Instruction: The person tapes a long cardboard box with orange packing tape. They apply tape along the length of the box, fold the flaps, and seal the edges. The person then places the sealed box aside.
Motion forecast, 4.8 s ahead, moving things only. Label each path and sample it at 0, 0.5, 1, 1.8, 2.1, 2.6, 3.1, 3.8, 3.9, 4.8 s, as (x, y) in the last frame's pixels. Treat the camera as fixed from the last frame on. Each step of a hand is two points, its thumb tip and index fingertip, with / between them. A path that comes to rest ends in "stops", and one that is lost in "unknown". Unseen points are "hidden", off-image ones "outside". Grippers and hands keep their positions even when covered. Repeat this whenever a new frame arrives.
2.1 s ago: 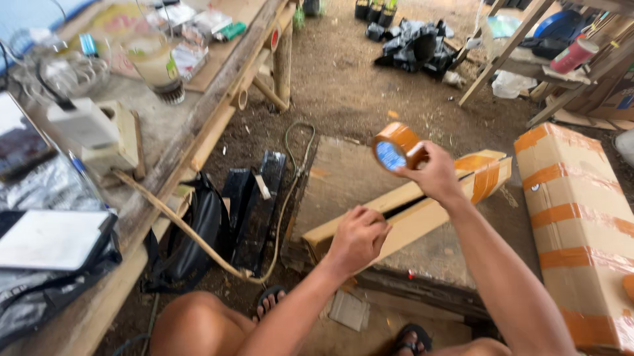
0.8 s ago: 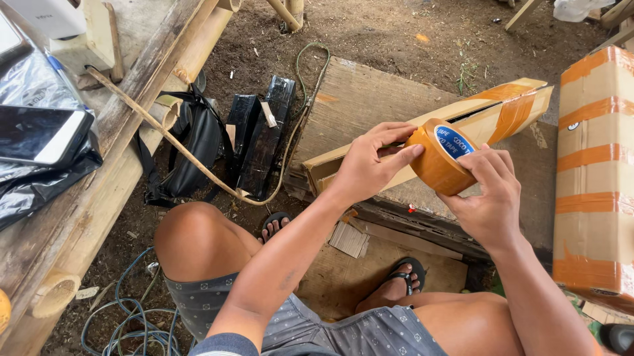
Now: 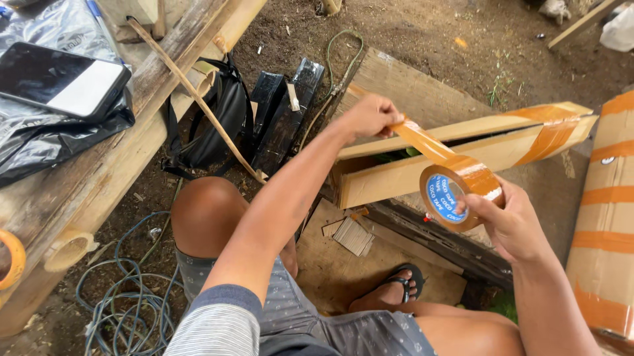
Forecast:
orange packing tape roll with blue label: (460, 194) (446, 174) (437, 191) (451, 213) (475, 221) (445, 203) (430, 198) (433, 202) (438, 208) (423, 214)
long narrow cardboard box: (466, 150) (466, 150) (466, 150) (452, 152) (455, 150) (466, 160) (468, 157) (466, 163) (468, 164) (467, 147)
left hand: (406, 115)/(402, 122) (411, 131)/(404, 138) (408, 140)/(405, 143) (398, 140)/(397, 145) (417, 125)/(413, 134) (407, 153)/(402, 158) (394, 154)/(388, 152) (400, 151)/(400, 156) (399, 159)/(408, 156) (386, 179)/(388, 164)
right hand: (468, 194)/(460, 182) (462, 170)/(449, 165) (449, 197)/(440, 180) (473, 225)/(460, 217) (508, 231)/(478, 241) (467, 202)/(456, 198) (444, 197)/(438, 201) (444, 202)/(442, 206) (448, 209)/(447, 208) (434, 220)/(429, 219)

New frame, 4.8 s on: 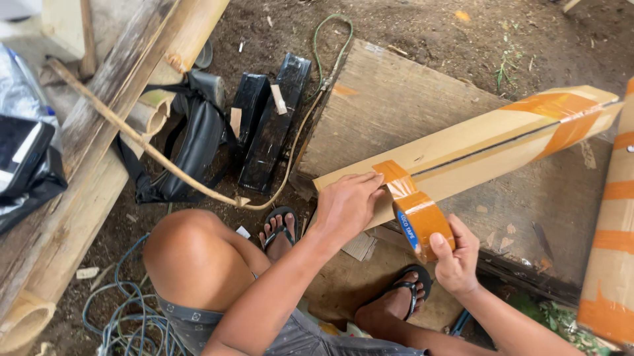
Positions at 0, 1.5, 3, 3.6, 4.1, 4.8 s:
orange packing tape roll with blue label: (423, 226) (406, 225) (411, 225) (400, 167) (396, 138) (398, 169)
long narrow cardboard box: (468, 153) (502, 178) (488, 167) (485, 133) (475, 112) (462, 107)
left hand: (380, 192)/(381, 175) (376, 200)/(398, 172) (372, 224)/(424, 184) (358, 195)/(396, 111) (359, 176)/(362, 79) (359, 164)/(362, 69)
right hand: (435, 234)/(430, 231) (407, 211)/(397, 219) (418, 200)/(406, 212) (404, 164)/(397, 156) (403, 128)/(396, 130) (402, 152)/(395, 158)

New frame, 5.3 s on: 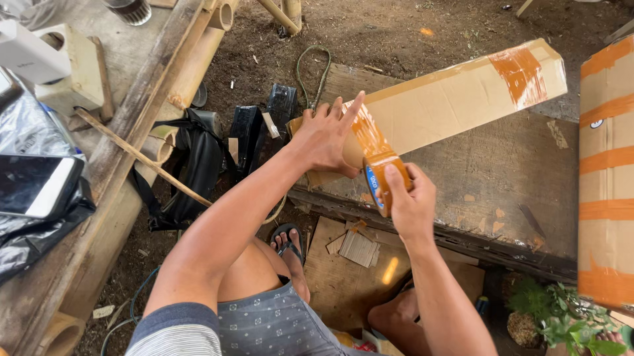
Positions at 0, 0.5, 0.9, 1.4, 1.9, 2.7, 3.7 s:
orange packing tape roll with blue label: (386, 184) (385, 187) (384, 188) (385, 193) (380, 192) (374, 189) (373, 153)
long narrow cardboard box: (434, 107) (431, 107) (429, 104) (425, 116) (415, 121) (415, 119) (412, 123)
left hand: (355, 179)/(357, 89) (353, 178)/(341, 107) (349, 180)/(342, 109) (355, 180)/(344, 120) (348, 173)/(346, 128) (336, 166)/(355, 134) (336, 156)/(346, 122)
right hand: (390, 168)/(385, 175) (386, 173)/(383, 181) (387, 174)/(383, 183) (393, 189)/(387, 193) (379, 183)/(376, 188) (419, 161)/(410, 158) (414, 151)/(417, 145)

